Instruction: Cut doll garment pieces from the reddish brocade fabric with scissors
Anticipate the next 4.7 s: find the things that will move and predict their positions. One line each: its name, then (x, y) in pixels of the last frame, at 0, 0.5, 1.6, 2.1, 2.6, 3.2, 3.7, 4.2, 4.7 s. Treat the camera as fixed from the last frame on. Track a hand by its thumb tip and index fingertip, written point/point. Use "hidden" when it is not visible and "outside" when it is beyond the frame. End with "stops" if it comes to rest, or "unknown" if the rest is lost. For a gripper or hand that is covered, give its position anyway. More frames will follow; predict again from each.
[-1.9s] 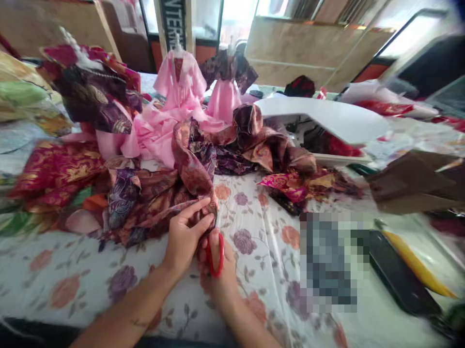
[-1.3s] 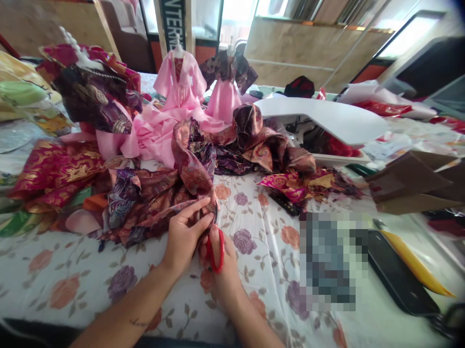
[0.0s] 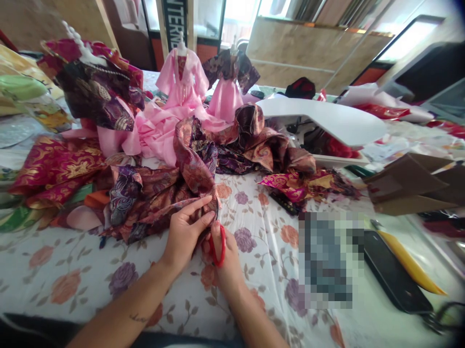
red-handled scissors: (217, 233) (242, 247) (264, 215) (266, 218) (262, 218) (239, 270) (227, 269) stops
reddish brocade fabric: (186, 182) (189, 177) (209, 187) (213, 190) (213, 189) stops
left hand: (213, 212)/(210, 197) (196, 199)/(195, 188) (199, 207)/(202, 202) (208, 213)/(216, 214) (214, 220)/(216, 213) (214, 222)/(216, 211) (218, 223)/(219, 212) (219, 223)/(222, 212) (220, 225)/(225, 215)
right hand: (214, 219)/(209, 243) (228, 233)/(228, 255) (249, 202)/(255, 214) (243, 211)/(253, 217) (241, 211)/(254, 219) (239, 258)/(219, 283) (234, 254)/(210, 276) (224, 255)/(211, 274) (224, 255)/(213, 279)

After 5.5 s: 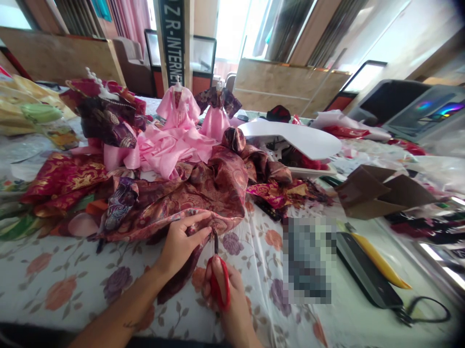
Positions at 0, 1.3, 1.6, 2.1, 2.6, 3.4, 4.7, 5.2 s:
right hand: (213, 254)/(205, 280) (214, 248)/(205, 270) (215, 248)/(206, 271) (214, 248)/(206, 269) (216, 250)/(209, 273) (220, 252)/(211, 279) (218, 248)/(209, 273) (217, 250)/(209, 274)

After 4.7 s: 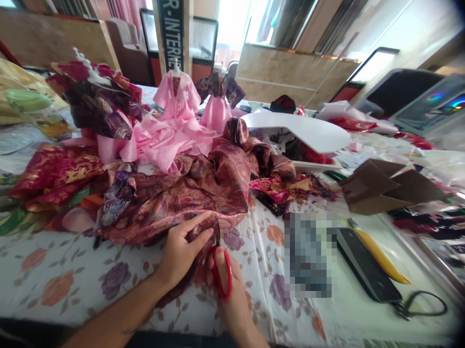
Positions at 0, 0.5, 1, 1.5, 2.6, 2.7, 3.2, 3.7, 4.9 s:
red-handled scissors: (219, 258) (220, 259) (221, 256) (220, 256) (220, 255) (219, 254) (224, 262) (223, 265) (228, 271)
left hand: (211, 228)/(210, 213) (210, 228)/(210, 211) (209, 231)/(208, 210) (210, 231)/(209, 211) (210, 232)/(209, 211) (210, 232)/(209, 211) (167, 241)/(173, 228) (196, 221)/(193, 215) (209, 224)/(207, 216)
right hand: (219, 245)/(210, 270) (218, 247)/(210, 270) (218, 243)/(209, 265) (217, 244)/(208, 270) (218, 242)/(208, 268) (217, 243)/(207, 269) (219, 251)/(220, 276) (216, 255)/(218, 278) (222, 259)/(220, 283)

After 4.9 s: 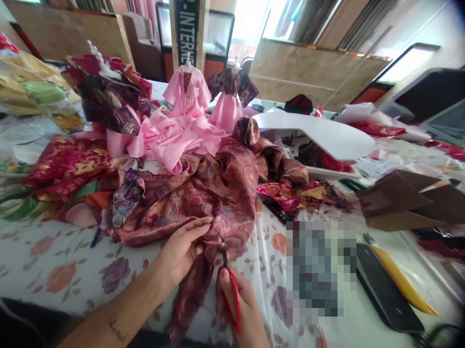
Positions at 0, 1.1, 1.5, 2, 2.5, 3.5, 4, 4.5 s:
red-handled scissors: (227, 279) (220, 256) (221, 259) (223, 259) (223, 254) (222, 255) (222, 253) (222, 251)
reddish brocade fabric: (211, 196) (211, 186) stops
left hand: (211, 228)/(209, 219) (203, 201)/(208, 198) (218, 219)/(211, 193) stops
right hand: (222, 267)/(218, 290) (215, 243)/(213, 264) (217, 246)/(213, 271) (221, 247)/(213, 269) (220, 243)/(212, 262) (219, 244)/(210, 266) (218, 241)/(209, 265) (218, 239)/(210, 262)

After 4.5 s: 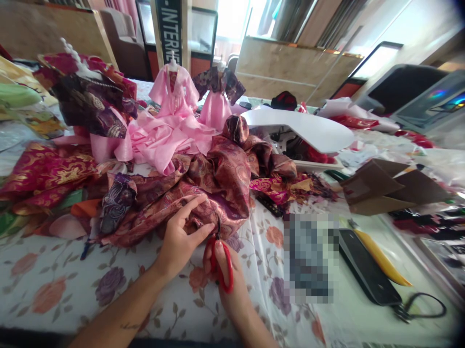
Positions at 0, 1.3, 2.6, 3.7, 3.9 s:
right hand: (214, 239)/(208, 262) (215, 239)/(209, 261) (212, 237)/(207, 259) (213, 234)/(205, 253) (213, 233)/(205, 254)

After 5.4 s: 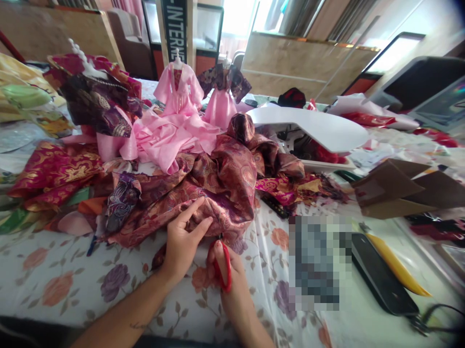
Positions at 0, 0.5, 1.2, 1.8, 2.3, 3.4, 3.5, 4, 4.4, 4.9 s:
red-handled scissors: (222, 253) (221, 247) (219, 249) (220, 245) (220, 246) (221, 243) (221, 242) (218, 241) stops
right hand: (215, 240)/(210, 263) (215, 234)/(208, 256) (215, 237)/(211, 261) (213, 233)/(208, 254) (214, 235)/(213, 257) (213, 231)/(214, 252) stops

